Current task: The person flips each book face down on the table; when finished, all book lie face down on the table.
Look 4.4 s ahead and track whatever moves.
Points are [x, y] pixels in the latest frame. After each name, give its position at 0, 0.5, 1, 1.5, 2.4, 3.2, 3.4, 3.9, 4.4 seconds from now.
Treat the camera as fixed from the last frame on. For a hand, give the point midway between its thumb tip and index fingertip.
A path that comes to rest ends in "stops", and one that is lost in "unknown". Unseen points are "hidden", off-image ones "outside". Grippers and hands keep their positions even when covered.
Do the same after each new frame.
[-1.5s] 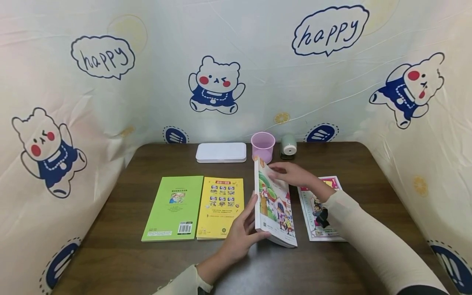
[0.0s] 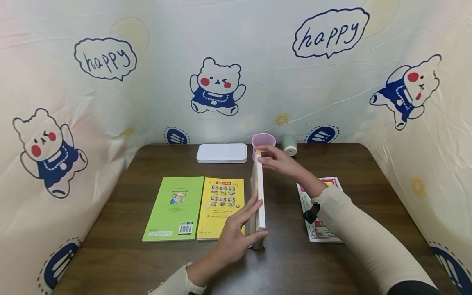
thick book with colorful front and cream back: [259, 195] [259, 197] [266, 197] [268, 201] [275, 207] [277, 208] [276, 207] stops
left hand: [259, 217] [266, 219] [270, 215] [271, 219] [266, 235] [266, 236] [265, 236] stops
right hand: [250, 155] [257, 157] [264, 159] [269, 163] [280, 173] [285, 179] [284, 179] stops

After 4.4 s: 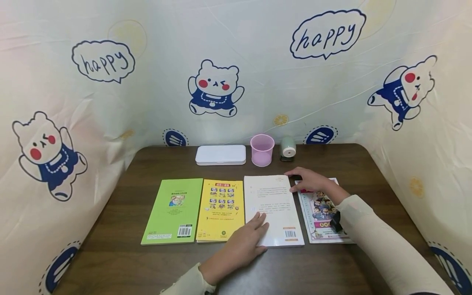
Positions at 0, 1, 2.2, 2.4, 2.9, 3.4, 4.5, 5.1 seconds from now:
right hand: [280, 182] [305, 181] [318, 184] stops

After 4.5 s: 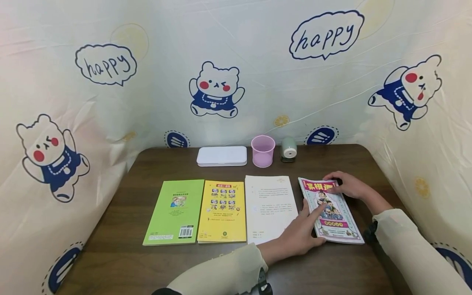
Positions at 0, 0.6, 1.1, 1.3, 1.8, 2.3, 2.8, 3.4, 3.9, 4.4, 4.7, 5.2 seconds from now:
thin pale blue book with magenta title: [330, 209] [331, 207] [331, 206] [331, 207] [331, 206] [329, 205] [326, 202] [321, 200] [317, 200] [316, 200] [318, 201] [322, 205]
left hand: [321, 221] [315, 213] [315, 210] [316, 211] [318, 212] [318, 210] [323, 209] [323, 211] [325, 213] [328, 213] [322, 219] [314, 231]
right hand: [319, 185] [319, 185] [319, 185] [319, 185] [318, 185] [314, 181] [310, 173] [305, 166] [302, 162] [306, 162] [308, 162] [312, 163]

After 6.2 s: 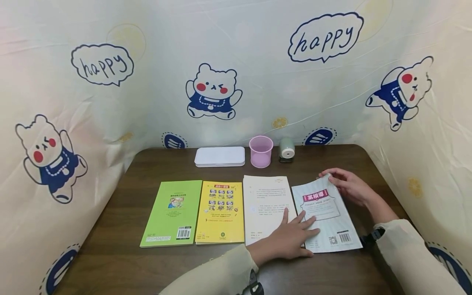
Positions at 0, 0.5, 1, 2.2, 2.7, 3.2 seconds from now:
right hand: [317, 177] [315, 184] [314, 187] [310, 182] [310, 182] unknown

